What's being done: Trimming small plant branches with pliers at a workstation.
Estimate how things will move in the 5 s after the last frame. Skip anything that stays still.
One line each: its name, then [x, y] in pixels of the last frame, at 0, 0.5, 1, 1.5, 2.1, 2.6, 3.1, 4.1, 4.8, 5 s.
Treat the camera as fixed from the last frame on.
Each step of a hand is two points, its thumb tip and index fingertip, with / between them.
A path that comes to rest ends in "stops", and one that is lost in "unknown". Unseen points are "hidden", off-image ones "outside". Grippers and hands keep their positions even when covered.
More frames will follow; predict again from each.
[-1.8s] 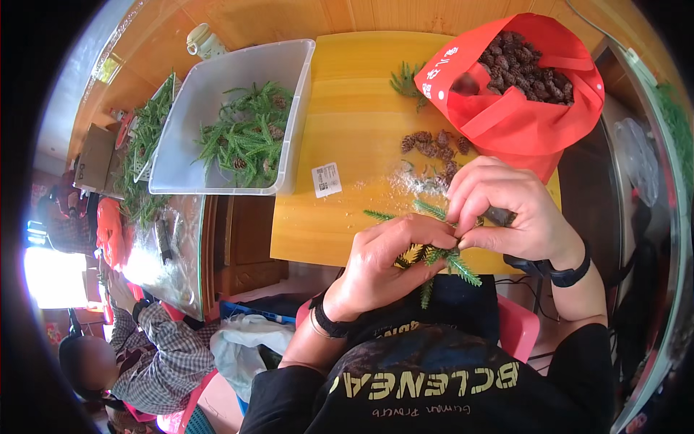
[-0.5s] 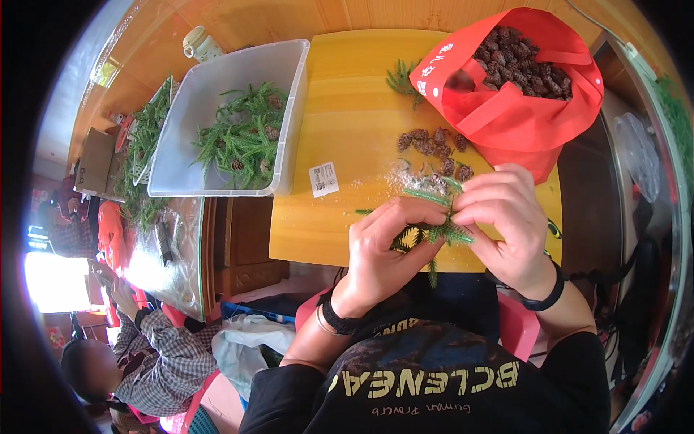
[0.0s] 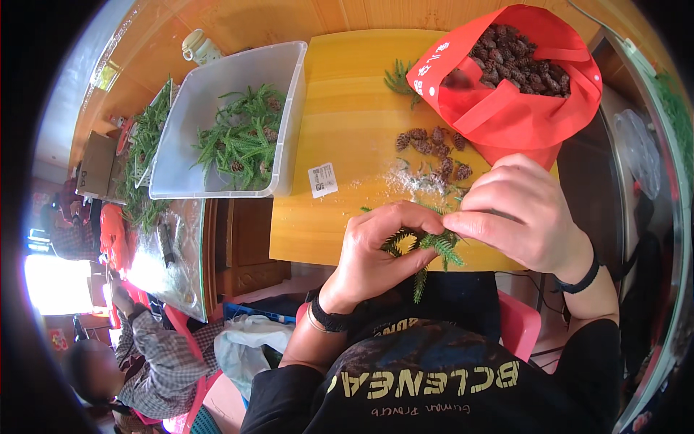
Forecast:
small green wreath with pine cone: [426, 243] [433, 212] [435, 250] [444, 262] [439, 255] [452, 267] [451, 271] [445, 220] [441, 253] [445, 269]
left hand: [428, 245]/[429, 229] [429, 237]/[437, 223] [432, 257]/[429, 226] [438, 263]/[439, 234] [439, 255]/[435, 231] [447, 265]/[447, 239] [442, 266]/[446, 239] [442, 247]/[452, 230] [443, 257]/[443, 236] [443, 270]/[438, 244]
right hand: [467, 233]/[463, 221] [467, 218]/[471, 207] [470, 233]/[451, 221] [471, 230]/[471, 228] [483, 235]/[474, 218] [480, 240]/[483, 234] [487, 239]/[482, 231] [491, 232]/[497, 218] [487, 240]/[493, 230] [480, 235]/[490, 230]

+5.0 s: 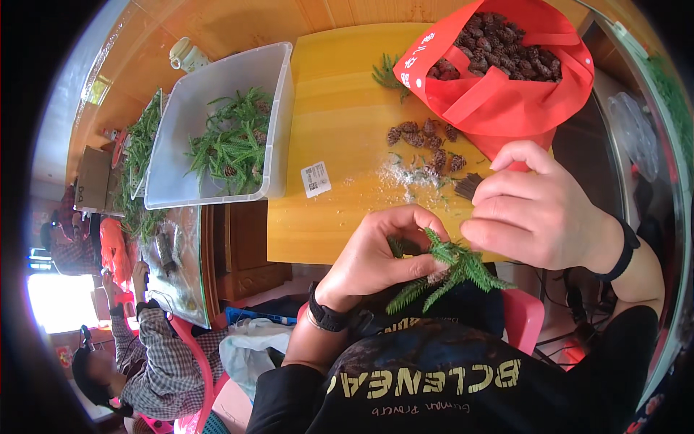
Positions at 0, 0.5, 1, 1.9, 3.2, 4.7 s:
small green wreath with pine cone: [444, 264] [441, 254] [438, 221] [447, 244] [446, 253] [432, 226]
left hand: [441, 265]/[436, 238] [440, 261]/[437, 235] [437, 238]/[443, 226] [448, 248]/[448, 225] [438, 242]/[435, 218] [435, 234]/[422, 209]
right hand: [477, 228]/[487, 223] [478, 229]/[488, 213] [488, 223]/[493, 214] [500, 229]/[500, 216] [511, 264]/[508, 237] [510, 258]/[522, 235]

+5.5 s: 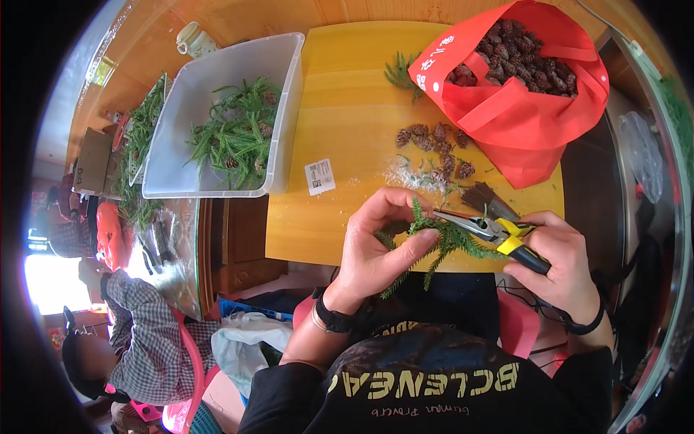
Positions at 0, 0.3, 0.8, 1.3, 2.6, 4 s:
small green wreath with pine cone: [429, 239] [427, 237] [423, 233] [417, 227] [431, 258] [424, 237]
yellow and black pliers: [502, 234] [501, 232] [504, 235] [509, 255] [519, 298] [504, 234]
left hand: [432, 237]/[421, 206] [433, 236]/[426, 210] [426, 233]/[421, 219] [429, 239]/[424, 231] [441, 284]/[442, 271] [429, 239]/[422, 233]
right hand: [506, 268]/[528, 256] [507, 266]/[529, 253] [507, 265]/[539, 259] [518, 292]/[545, 267] [550, 329]/[529, 338] [519, 264]/[543, 249]

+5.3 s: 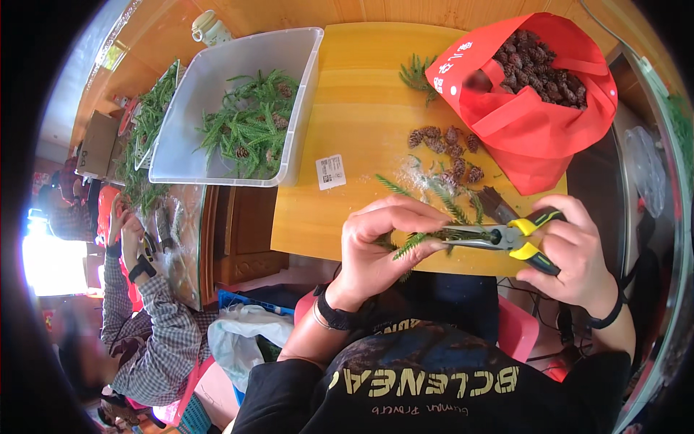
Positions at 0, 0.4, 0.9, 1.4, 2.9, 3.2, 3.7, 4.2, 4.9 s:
small green wreath with pine cone: [428, 228] [437, 226] [430, 242] [435, 255] [426, 242] [424, 228] [425, 237] [429, 251] [424, 245]
yellow and black pliers: [510, 238] [520, 244] [515, 242] [508, 240] [509, 250] [510, 251] [508, 252] [507, 258] [494, 241]
left hand: [441, 247]/[437, 232] [437, 246]/[431, 243] [445, 260]/[432, 247] [442, 250]/[430, 236] [415, 252]/[404, 236] [425, 253]/[414, 244] [429, 251]/[423, 246] [435, 262]/[428, 250] [427, 234]/[422, 225]
right hand: [520, 276]/[542, 249] [532, 264]/[550, 235] [533, 258]/[552, 237] [525, 264]/[551, 250] [520, 281]/[549, 262] [523, 276]/[553, 260] [522, 270]/[545, 249] [524, 271]/[547, 253] [508, 284]/[525, 248]

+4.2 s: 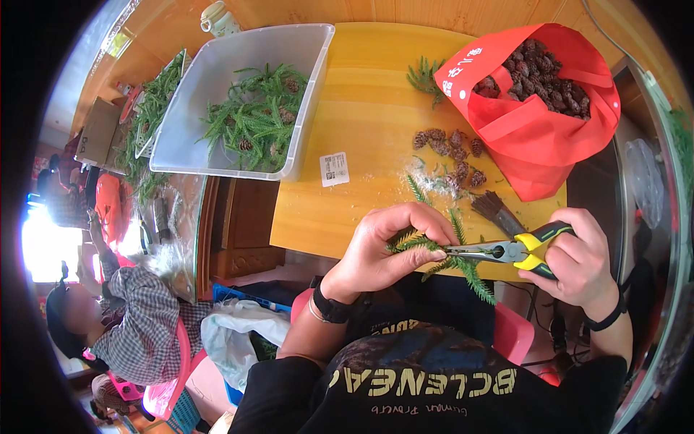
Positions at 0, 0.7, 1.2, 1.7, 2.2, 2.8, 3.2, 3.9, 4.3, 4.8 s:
small green wreath with pine cone: [438, 247] [433, 242] [434, 246] [435, 244] [425, 231] hidden hidden hidden hidden hidden
yellow and black pliers: [516, 252] [507, 236] [505, 233] [507, 245] [543, 206] [544, 232] [540, 226] [547, 234] stops
small green fir sprig wreath: [425, 78] [425, 78] [425, 78] [425, 78] [425, 78] [425, 78] [425, 78] [404, 79] [429, 202] [430, 224]
left hand: [444, 259]/[437, 247] [436, 231]/[432, 223] [435, 240]/[433, 218] [443, 253]/[438, 230] [416, 226]/[408, 207] [213, 94]/[166, 96] [424, 105]/[420, 86] [406, 89]/[396, 79] [403, 208]/[412, 178] [396, 217]/[423, 202]
right hand: [529, 272]/[553, 254] [513, 284]/[531, 250] [513, 277]/[542, 254] [512, 284]/[538, 266] [546, 240]/[554, 227] [541, 259]/[552, 252] [539, 258]/[550, 247] [533, 256]/[543, 244] [488, 229]/[499, 203] [458, 228]/[455, 198]

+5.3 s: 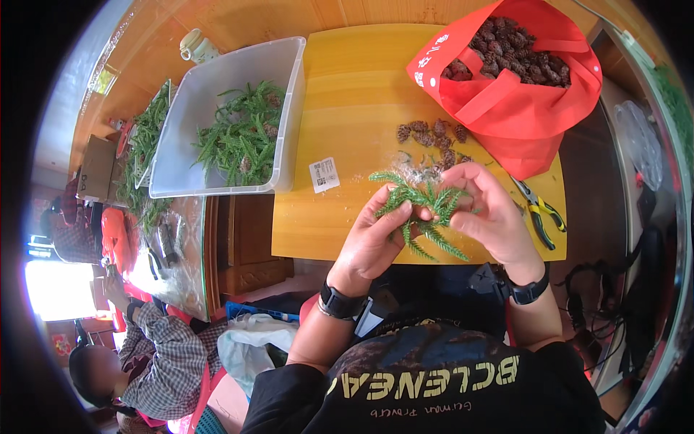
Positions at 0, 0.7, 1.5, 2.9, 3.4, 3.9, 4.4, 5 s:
small green fir sprig wreath: [422, 210] [439, 217] [437, 217] [435, 207] [432, 211] [440, 200] [439, 198] [441, 205]
left hand: [407, 208]/[410, 188] [430, 235]/[425, 204] [435, 225]/[443, 211] [430, 231]/[438, 208] [429, 228]/[428, 208] [420, 220]/[423, 201] [420, 220]/[425, 199] [436, 235]/[442, 211]
right hand: [449, 214]/[445, 176] [458, 220]/[457, 163] [465, 233]/[479, 167] [453, 230]/[441, 187] [453, 232]/[441, 186] [453, 233]/[469, 167] [447, 247]/[463, 199] [459, 245]/[464, 219]

